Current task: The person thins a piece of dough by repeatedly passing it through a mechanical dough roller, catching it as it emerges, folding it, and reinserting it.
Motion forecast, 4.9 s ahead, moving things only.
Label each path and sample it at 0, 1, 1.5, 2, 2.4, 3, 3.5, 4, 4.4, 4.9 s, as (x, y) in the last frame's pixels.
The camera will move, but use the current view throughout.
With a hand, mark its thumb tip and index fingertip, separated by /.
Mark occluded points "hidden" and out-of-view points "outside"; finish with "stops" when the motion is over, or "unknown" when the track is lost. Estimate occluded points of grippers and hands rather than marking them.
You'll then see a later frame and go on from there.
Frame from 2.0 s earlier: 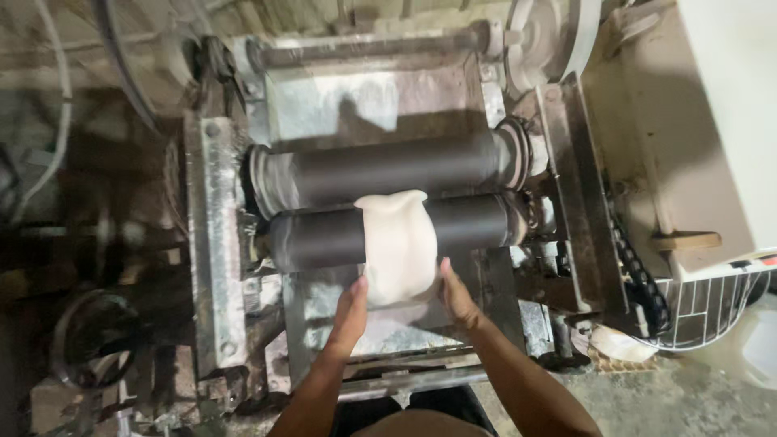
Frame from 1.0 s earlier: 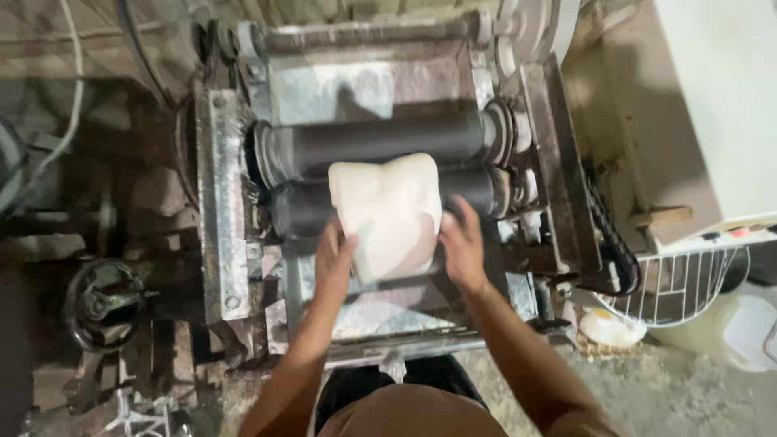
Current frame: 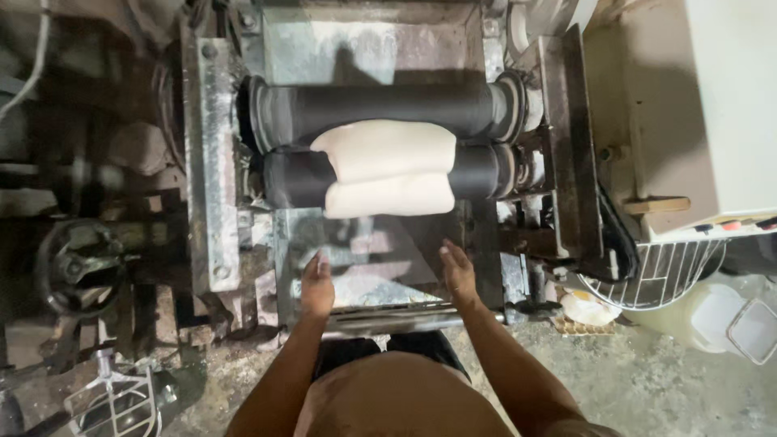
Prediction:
pale white dough piece: (388, 168) (394, 183) (395, 183) (390, 220) (389, 188) (401, 187) (373, 174) (388, 158) (392, 186) (387, 198)
left hand: (328, 255)/(322, 245) (385, 189)/(384, 187) (383, 190)/(377, 190) (359, 249)/(370, 249) (363, 200)/(363, 192) (371, 221)/(337, 190) (379, 235)/(374, 212) (366, 208)/(339, 181) (332, 219)/(335, 215) (374, 194)/(377, 193)
right hand: (445, 245)/(450, 238) (396, 182)/(384, 183) (402, 192)/(388, 196) (438, 225)/(404, 230) (425, 203)/(410, 201) (448, 222)/(470, 200) (393, 225)/(391, 206) (428, 203)/(441, 188) (441, 200)/(429, 197) (396, 193)/(385, 192)

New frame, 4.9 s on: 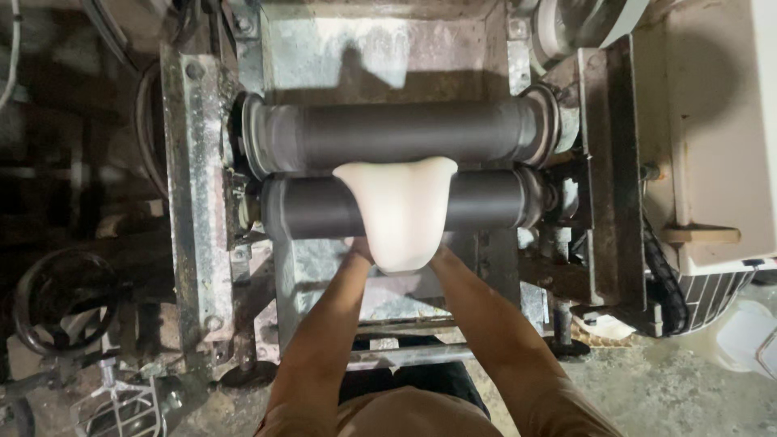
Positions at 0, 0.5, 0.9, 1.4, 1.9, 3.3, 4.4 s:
pale white dough piece: (399, 210) (418, 201) (399, 230) (417, 164) (409, 241) (403, 202) (415, 203)
left hand: (386, 206)/(389, 203) (380, 220)/(373, 220) (367, 272)/(375, 270) (363, 198)/(370, 198) (375, 263)/(339, 231) (325, 248)/(331, 236) (389, 222)/(382, 211)
right hand: (410, 207)/(398, 202) (413, 226)/(406, 219) (438, 266)/(415, 262) (449, 199)/(423, 198) (469, 251)/(486, 220) (463, 240)/(456, 234) (420, 222)/(411, 218)

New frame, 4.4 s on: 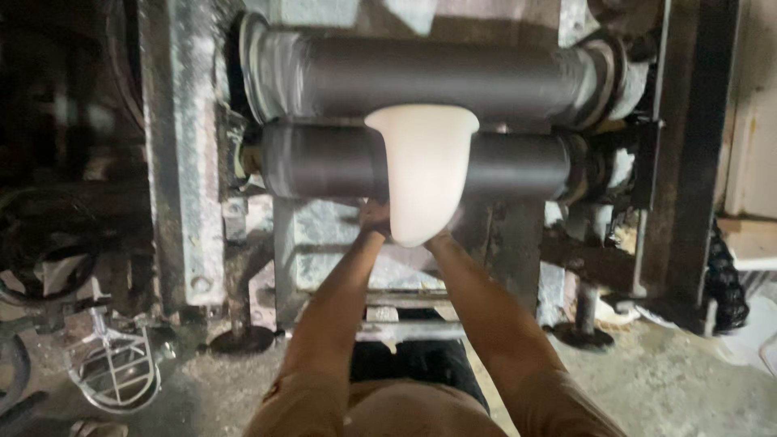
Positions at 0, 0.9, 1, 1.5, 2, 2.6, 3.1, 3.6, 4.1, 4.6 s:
pale white dough piece: (425, 168) (428, 147) (417, 177) (432, 178) (422, 153) (417, 138) (403, 165) (427, 168) (409, 187) (418, 151)
left hand: (395, 186)/(389, 174) (385, 160)/(384, 155) (373, 202)/(382, 206) (387, 233)/(338, 192) (414, 207)/(409, 185) (362, 224)/(343, 202) (364, 172)/(379, 164) (390, 187)/(387, 174) (377, 216)/(375, 202) (377, 199)/(384, 186)
right hand: (429, 188)/(419, 183) (445, 180)/(429, 176) (451, 209)/(424, 206) (480, 237)/(501, 201) (433, 208)/(431, 190) (482, 216)/(481, 199) (435, 165)/(423, 164) (423, 181)/(410, 185) (417, 224)/(413, 210) (455, 190)/(427, 187)

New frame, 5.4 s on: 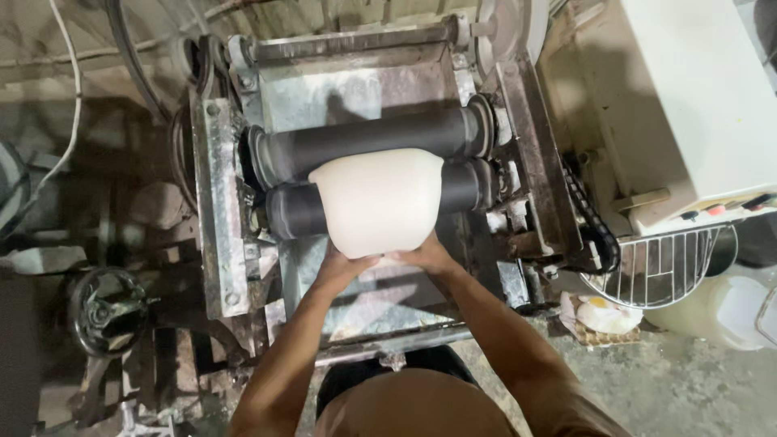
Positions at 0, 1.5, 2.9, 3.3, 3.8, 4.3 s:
pale white dough piece: (380, 202) (396, 208) (378, 184) (379, 213) (374, 203) (382, 195)
left hand: (375, 257)/(356, 228) (368, 219)/(371, 220) (346, 214)/(351, 211) (354, 210)/(327, 202) (369, 235)/(353, 223) (380, 238)/(365, 215)
right hand: (397, 255)/(403, 217) (397, 205)/(388, 211) (415, 216)/(403, 218) (419, 218)/(425, 204) (395, 238)/(398, 219) (398, 245)/(402, 216)

